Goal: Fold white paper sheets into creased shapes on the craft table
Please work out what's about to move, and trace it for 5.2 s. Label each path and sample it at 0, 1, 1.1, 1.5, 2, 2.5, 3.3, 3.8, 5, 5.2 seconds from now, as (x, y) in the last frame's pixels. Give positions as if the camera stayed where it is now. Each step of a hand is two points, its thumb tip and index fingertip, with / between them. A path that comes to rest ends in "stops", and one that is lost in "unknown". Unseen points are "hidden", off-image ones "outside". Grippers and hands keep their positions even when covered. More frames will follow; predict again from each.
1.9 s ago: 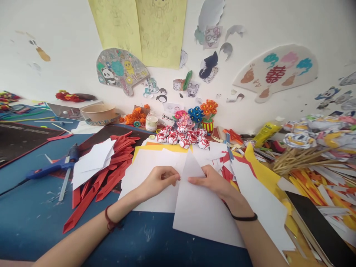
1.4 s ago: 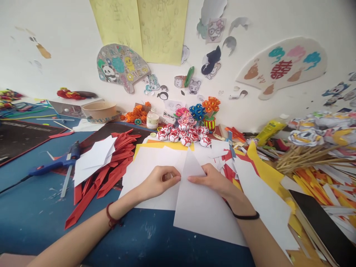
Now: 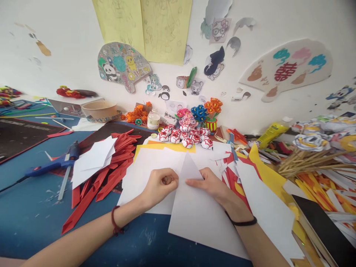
left hand: (174, 182)/(177, 184) (171, 181)/(172, 182) (171, 179)/(173, 182) (176, 178)/(175, 184) (180, 181)/(181, 185) (179, 182)/(181, 186) (180, 182)/(181, 186) (175, 184)/(178, 186) outside unknown
right hand: (188, 182)/(185, 182) (189, 181)/(193, 183) (190, 182)/(194, 183) (191, 184)/(192, 183) (191, 185)/(191, 183) (190, 184)/(192, 184) (190, 183)/(193, 184) (188, 186)/(189, 185) (192, 187)/(199, 182) (192, 186)/(200, 183)

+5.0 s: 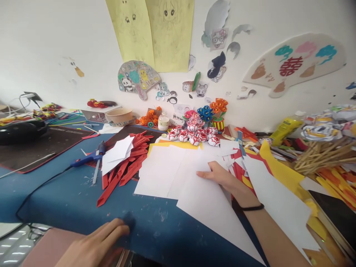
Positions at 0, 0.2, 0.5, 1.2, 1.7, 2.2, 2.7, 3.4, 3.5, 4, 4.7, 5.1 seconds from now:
square white paper sheet with diagonal crease: (207, 200) (207, 200) (208, 197) (231, 217) (246, 235) (202, 177) (176, 157) (187, 166) (187, 166) (193, 166) (189, 143) (191, 148)
narrow white paper strip: (169, 170) (169, 170) (173, 164) (185, 154) (271, 179) (249, 170) stops
right hand: (197, 175)/(205, 172) (197, 174)/(205, 172) (199, 171)/(205, 171) (220, 193)/(208, 186) outside/(236, 260) (198, 148)/(197, 150) (177, 166)/(186, 139) (203, 147)/(196, 139) (202, 149)/(196, 142) (206, 150)/(208, 151) (212, 143)/(213, 140) (212, 141)/(212, 137)

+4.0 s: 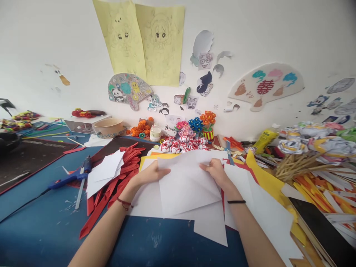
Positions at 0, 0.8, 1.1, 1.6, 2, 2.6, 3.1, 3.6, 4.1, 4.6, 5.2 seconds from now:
square white paper sheet with diagonal crease: (186, 182) (182, 158) (184, 163) (188, 161) (196, 158) (191, 161) (189, 164) (192, 166) (182, 190) (175, 197) (175, 196)
left hand: (169, 171)/(170, 166) (166, 157)/(165, 152) (170, 161)/(169, 153) (175, 165)/(175, 159) (178, 173)/(183, 156) (172, 171)/(178, 156) (169, 172)/(176, 160) (169, 182)/(190, 168) (176, 167)/(180, 159) (177, 169)/(176, 165) (176, 168)/(175, 166)
right hand: (198, 165)/(201, 164) (204, 158)/(204, 153) (204, 156)/(204, 151) (204, 157)/(209, 155) (204, 157)/(207, 153) (195, 164)/(199, 156) (193, 169)/(199, 161) (210, 153)/(195, 152) (188, 169)/(182, 165) (189, 166)/(188, 172) (188, 164)/(189, 172)

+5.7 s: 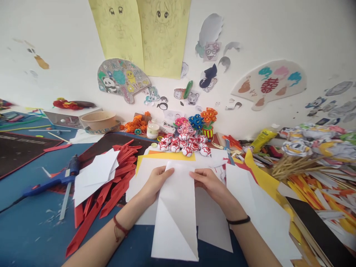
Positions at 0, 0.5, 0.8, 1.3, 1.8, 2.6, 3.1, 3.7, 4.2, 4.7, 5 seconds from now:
square white paper sheet with diagonal crease: (177, 208) (178, 210) (179, 204) (179, 204) (179, 212) (179, 211) (185, 213) (188, 217) (190, 209) (192, 204) (188, 202)
left hand: (178, 169)/(177, 174) (179, 171)/(177, 174) (179, 169)/(179, 172) (180, 170)/(180, 172) (183, 173)/(180, 174) (175, 164)/(168, 173) (175, 166)/(168, 176) (174, 166)/(166, 177) (179, 170)/(168, 182) (182, 172)/(174, 185) (185, 175)/(173, 186)
right hand: (190, 173)/(190, 180) (191, 173)/(193, 182) (194, 170)/(195, 179) (194, 172)/(195, 180) (195, 174)/(198, 183) (193, 175)/(197, 184) (195, 174)/(202, 184) (196, 174)/(203, 184) (197, 171)/(204, 182) (200, 169)/(206, 180) (202, 169)/(208, 180)

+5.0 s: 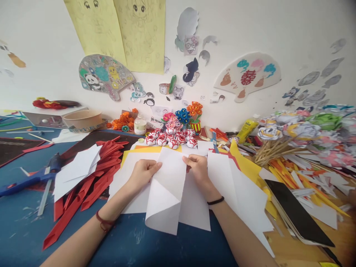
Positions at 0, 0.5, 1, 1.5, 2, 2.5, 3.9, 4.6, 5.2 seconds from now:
square white paper sheet with diagonal crease: (168, 188) (173, 186) (178, 184) (179, 180) (180, 180) (178, 175) (189, 168) (171, 171) (170, 173)
left hand: (165, 163)/(154, 175) (166, 168)/(155, 180) (171, 173)/(160, 184) (171, 172)/(161, 183) (172, 176)/(163, 187) (171, 174)/(163, 185) (174, 181)/(170, 186) (150, 167)/(152, 162) (161, 177)/(167, 164)
right hand: (183, 157)/(188, 167) (186, 156)/(191, 166) (189, 155)/(197, 164) (192, 153)/(197, 162) (193, 152)/(198, 160) (193, 151)/(197, 160) (208, 146)/(211, 153) (194, 166)/(197, 169) (196, 160)/(193, 154)

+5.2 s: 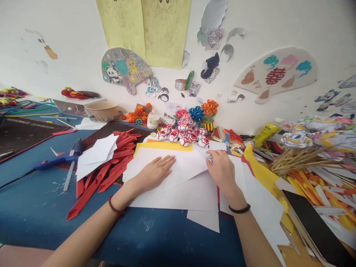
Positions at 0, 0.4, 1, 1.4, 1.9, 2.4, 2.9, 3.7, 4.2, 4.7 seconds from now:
left hand: (172, 171)/(178, 160) (171, 172)/(178, 161) (173, 167)/(182, 160) (173, 166)/(181, 158) (157, 173)/(167, 166) (147, 178)/(160, 171) (169, 167)/(172, 164) (174, 171)/(181, 160) (173, 171)/(180, 160) (178, 161)/(179, 157)
right hand: (208, 159)/(205, 153) (183, 164)/(176, 155) (185, 164)/(180, 151) (185, 165)/(178, 154) unknown

